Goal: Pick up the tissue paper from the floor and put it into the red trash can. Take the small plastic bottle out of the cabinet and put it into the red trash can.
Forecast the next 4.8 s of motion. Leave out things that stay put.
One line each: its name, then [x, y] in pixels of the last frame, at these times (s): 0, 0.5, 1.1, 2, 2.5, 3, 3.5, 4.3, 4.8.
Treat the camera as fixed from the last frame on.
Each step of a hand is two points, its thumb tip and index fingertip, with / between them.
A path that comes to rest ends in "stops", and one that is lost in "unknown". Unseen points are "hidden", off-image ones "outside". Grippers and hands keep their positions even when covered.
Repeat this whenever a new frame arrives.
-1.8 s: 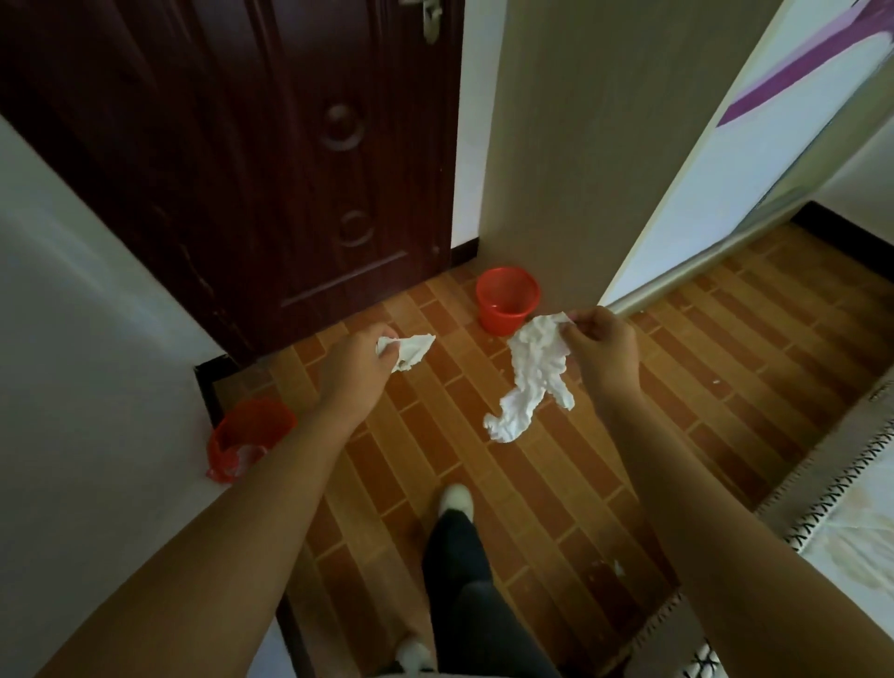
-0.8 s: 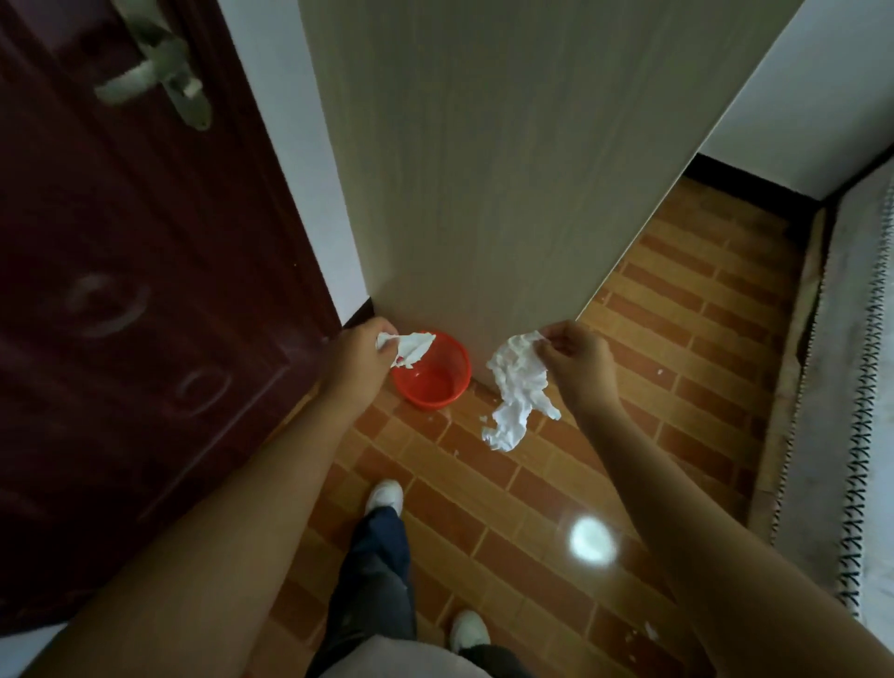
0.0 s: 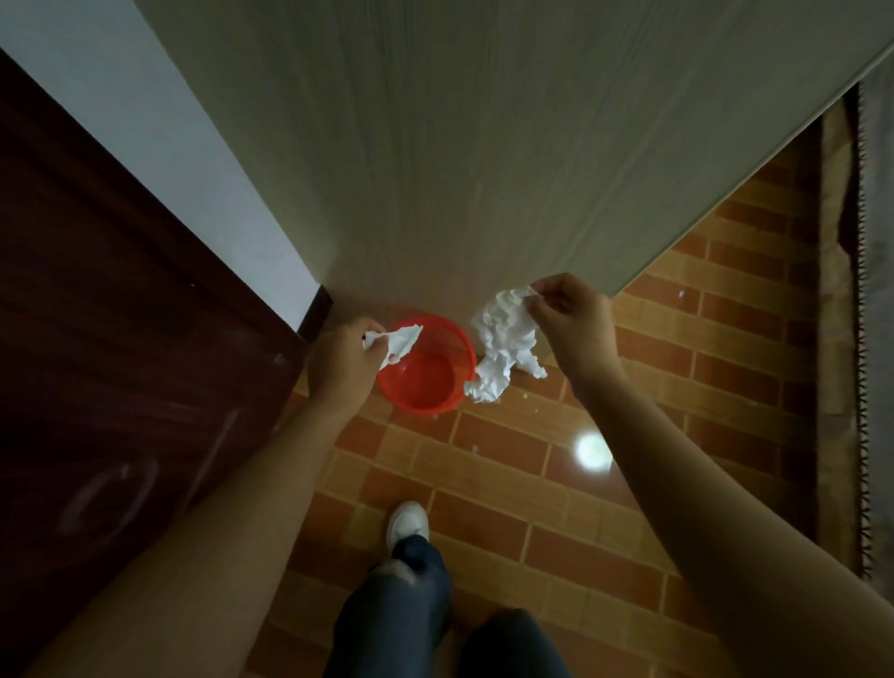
small white tissue piece: [398, 343] [410, 369] [416, 386] [416, 386] [416, 386] [416, 386] hidden hidden hidden
large crumpled white tissue: [506, 338] [466, 341] [461, 349] [432, 373] [432, 373] [432, 373] [432, 373] hidden hidden
left hand: [381, 335]/[381, 334] [398, 372]/[401, 372] [400, 372]/[398, 356] [380, 370]/[370, 351] [398, 357]/[383, 340] [512, 351]/[501, 313] outside unknown
right hand: [532, 299]/[526, 290] [477, 330]/[473, 329] [474, 340]/[469, 341] [443, 367]/[438, 366] [472, 359]/[466, 343] [663, 395]/[657, 353] outside unknown

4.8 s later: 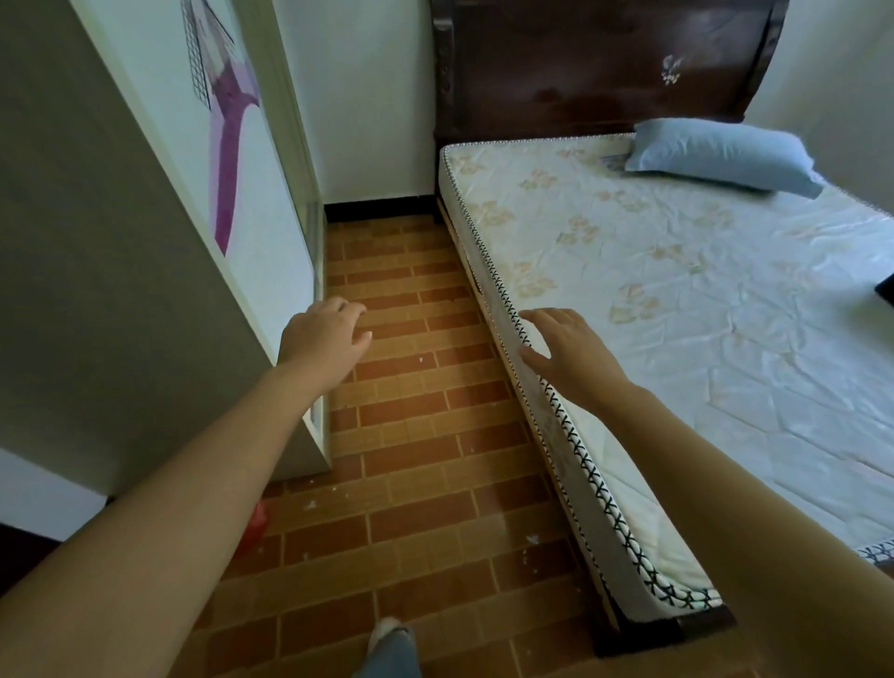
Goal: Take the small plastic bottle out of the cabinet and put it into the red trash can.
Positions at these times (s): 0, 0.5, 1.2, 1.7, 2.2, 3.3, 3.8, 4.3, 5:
left hand: [372, 326]/[362, 301] [372, 233]/[365, 220] [389, 150]/[383, 143] [379, 104]/[372, 101] [356, 71]/[351, 69] [348, 42]/[340, 41] [317, 41]/[311, 42] [291, 28]/[280, 27] outside
right hand: [517, 343]/[520, 308] [463, 235]/[468, 216] [457, 143]/[460, 136] [439, 92]/[440, 85] [404, 60]/[406, 55] [385, 31]/[382, 27] [347, 26]/[342, 22] [313, 11]/[303, 6] outside

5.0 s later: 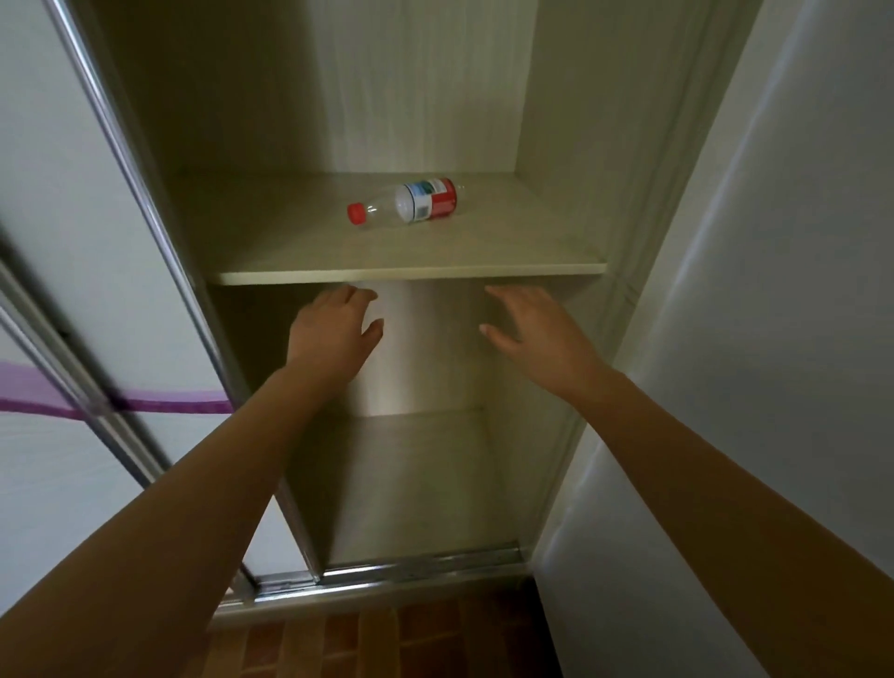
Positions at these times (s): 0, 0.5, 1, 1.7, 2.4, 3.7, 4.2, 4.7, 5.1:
small plastic bottle with red cap: [409, 203] [409, 203] [400, 195] [405, 197] [407, 179] [353, 322] [18, 549] outside outside
left hand: [379, 320]/[370, 290] [365, 275]/[351, 244] [367, 265]/[353, 246] [365, 267]/[355, 247] [366, 267]/[356, 246] [272, 406]/[247, 361] outside outside outside
right hand: [484, 324]/[487, 282] [453, 244]/[458, 208] [395, 220]/[391, 182] [391, 216]/[367, 194] [409, 196]/[393, 165] [400, 304]/[426, 271] [94, 477]/[119, 445] outside outside

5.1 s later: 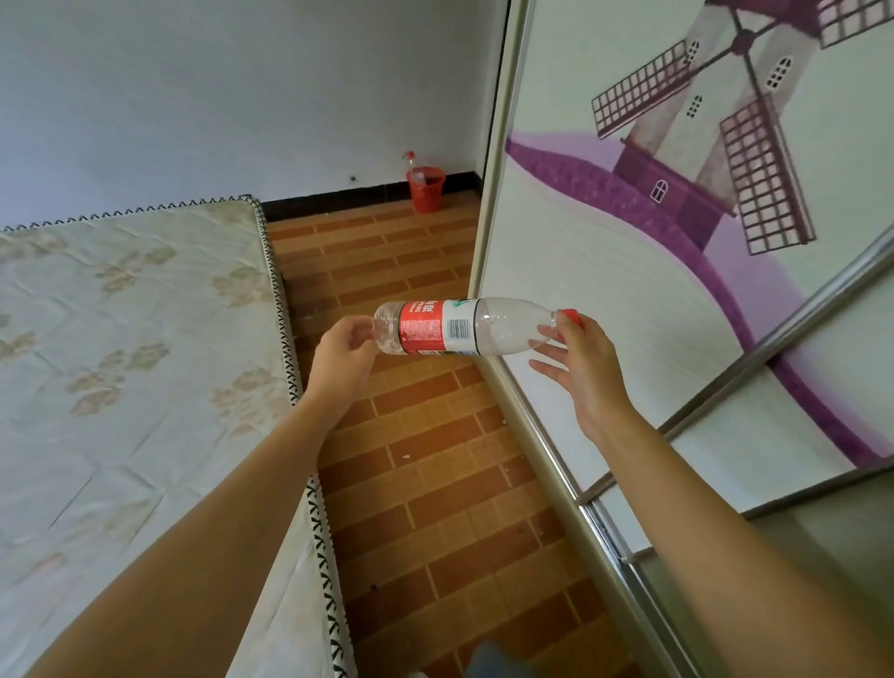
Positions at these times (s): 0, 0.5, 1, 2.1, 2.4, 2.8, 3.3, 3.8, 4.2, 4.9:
small plastic bottle with red cap: [475, 327] [437, 216] [398, 142] [380, 53] [395, 41] [407, 34] [421, 33] [432, 91] [435, 146] [430, 164]
left hand: [376, 338]/[378, 319] [365, 236]/[366, 228] [344, 165]/[343, 159] [345, 65]/[345, 63] [363, 53]/[362, 53] [379, 48]/[381, 48] [396, 48]/[399, 48] [412, 104]/[413, 105] [418, 158]/[419, 155] [419, 183]/[412, 178]
right hand: [556, 315]/[553, 312] [493, 206]/[494, 206] [443, 134]/[444, 135] [412, 55]/[412, 59] [424, 41]/[424, 46] [432, 36]/[433, 38] [443, 37]/[443, 36] [451, 88]/[453, 89] [453, 144]/[456, 144] [441, 161]/[444, 158]

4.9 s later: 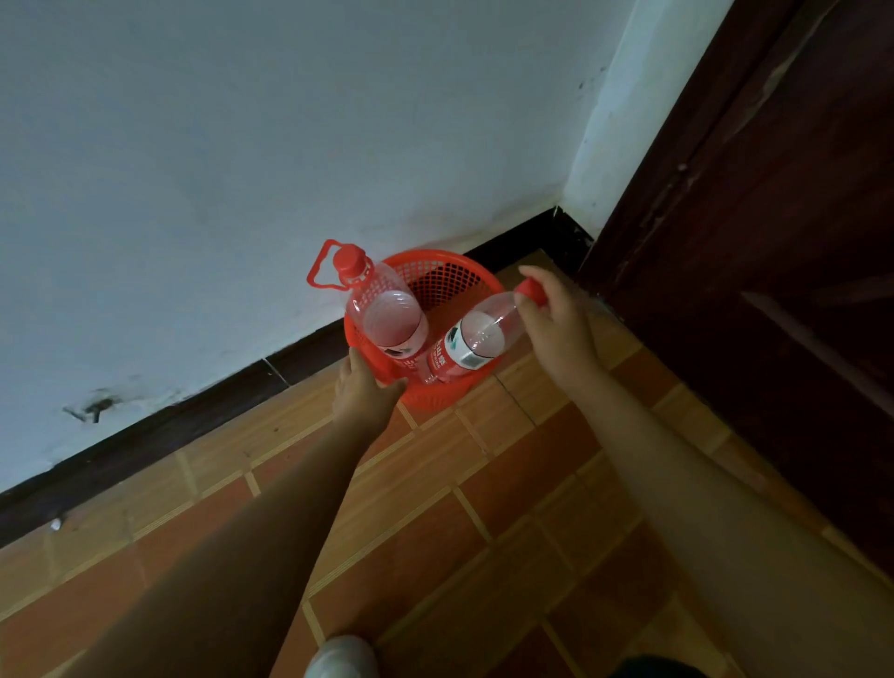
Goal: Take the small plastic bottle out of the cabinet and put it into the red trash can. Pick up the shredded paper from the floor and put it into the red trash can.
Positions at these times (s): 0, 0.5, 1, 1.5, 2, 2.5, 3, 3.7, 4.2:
small plastic bottle with red cap: [475, 338] [465, 352] [458, 357] [465, 355] hidden hidden hidden hidden hidden
left hand: [411, 378]/[370, 343] [415, 386]/[367, 345] [415, 386]/[365, 344] [410, 362]/[386, 329] [710, 328]/[715, 292] outside outside outside outside
right hand: [521, 290]/[523, 260] [483, 329]/[488, 301] [481, 335]/[487, 305] [505, 318]/[521, 285] [851, 341]/outside outside unknown

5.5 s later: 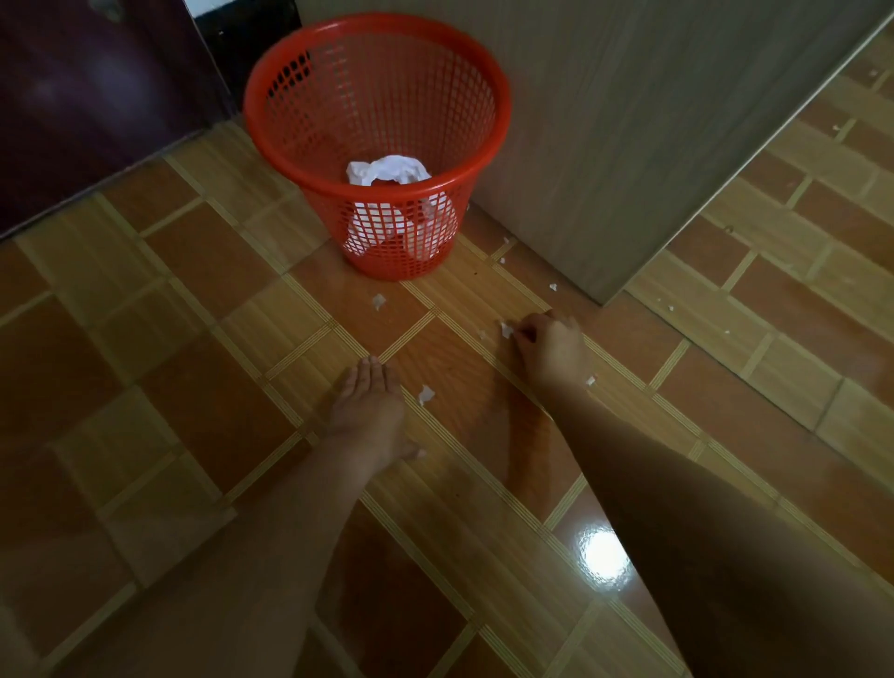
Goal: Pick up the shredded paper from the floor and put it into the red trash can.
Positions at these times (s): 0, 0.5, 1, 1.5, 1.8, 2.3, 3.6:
white paper scrap: [425, 396] [425, 392] [420, 396] [546, 349] [561, 236] hidden hidden
left hand: [427, 446]/[384, 353] [428, 447]/[383, 353] [428, 447]/[383, 353] [437, 436]/[409, 338] [439, 435]/[391, 341] [402, 425]/[372, 339] [394, 426]/[359, 336]
right hand: [520, 329]/[518, 329] [437, 391]/[432, 386] [421, 399]/[419, 381] [554, 349]/[551, 349] [561, 235]/[561, 238] [460, 112]/[457, 129] [381, 304]/[376, 297]

